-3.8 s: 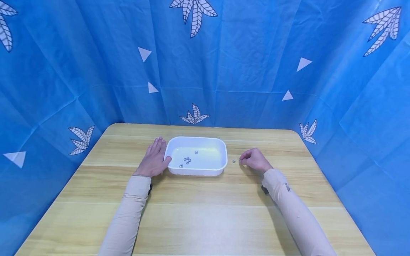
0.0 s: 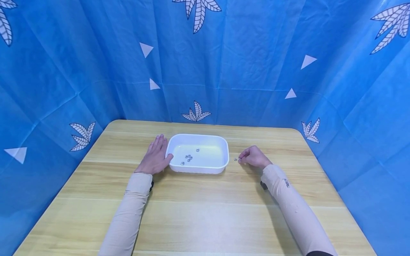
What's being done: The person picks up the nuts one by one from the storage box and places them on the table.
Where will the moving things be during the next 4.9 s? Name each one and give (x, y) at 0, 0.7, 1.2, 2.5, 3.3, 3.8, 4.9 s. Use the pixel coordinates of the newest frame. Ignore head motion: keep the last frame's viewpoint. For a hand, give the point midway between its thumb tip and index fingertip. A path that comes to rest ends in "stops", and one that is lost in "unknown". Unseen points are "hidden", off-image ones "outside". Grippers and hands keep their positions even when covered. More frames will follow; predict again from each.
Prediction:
right hand: (237, 161) (238, 153) (230, 142) (193, 152) (184, 160) (182, 162) (178, 163)

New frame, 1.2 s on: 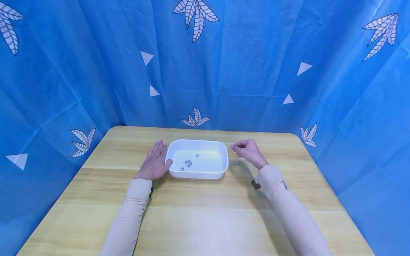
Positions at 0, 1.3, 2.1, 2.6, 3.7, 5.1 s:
right hand: (229, 147) (193, 158) (184, 166) (181, 167) (178, 168) (184, 167)

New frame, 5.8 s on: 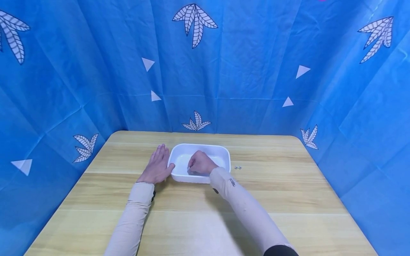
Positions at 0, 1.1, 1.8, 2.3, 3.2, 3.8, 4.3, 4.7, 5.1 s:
small metal hex nut: (189, 168) (190, 164) (193, 163) (196, 163) (203, 162) (209, 160) (212, 158) (217, 156) (224, 155)
right hand: (185, 171) (186, 166) (190, 164) (193, 165) (201, 163) (206, 161) (210, 158) (215, 157) (221, 156)

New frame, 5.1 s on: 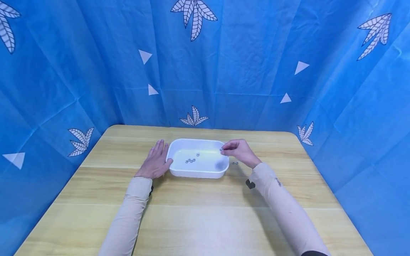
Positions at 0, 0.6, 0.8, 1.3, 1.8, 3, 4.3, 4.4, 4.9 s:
small metal hex nut: (221, 150) (231, 150) (234, 151) (239, 156) (241, 159) (240, 162) stops
right hand: (219, 151) (229, 152) (232, 153) (237, 157) (240, 161) (239, 164) stops

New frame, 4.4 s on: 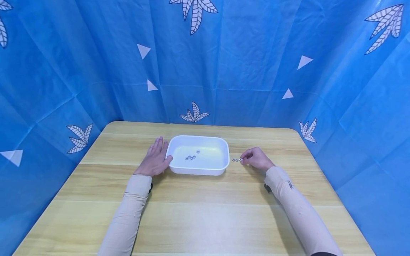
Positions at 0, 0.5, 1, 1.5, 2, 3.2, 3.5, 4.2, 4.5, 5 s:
right hand: (239, 161) (238, 162) (238, 162) (238, 160) (231, 146) (196, 155) (194, 157) (190, 156) (190, 158) (191, 159)

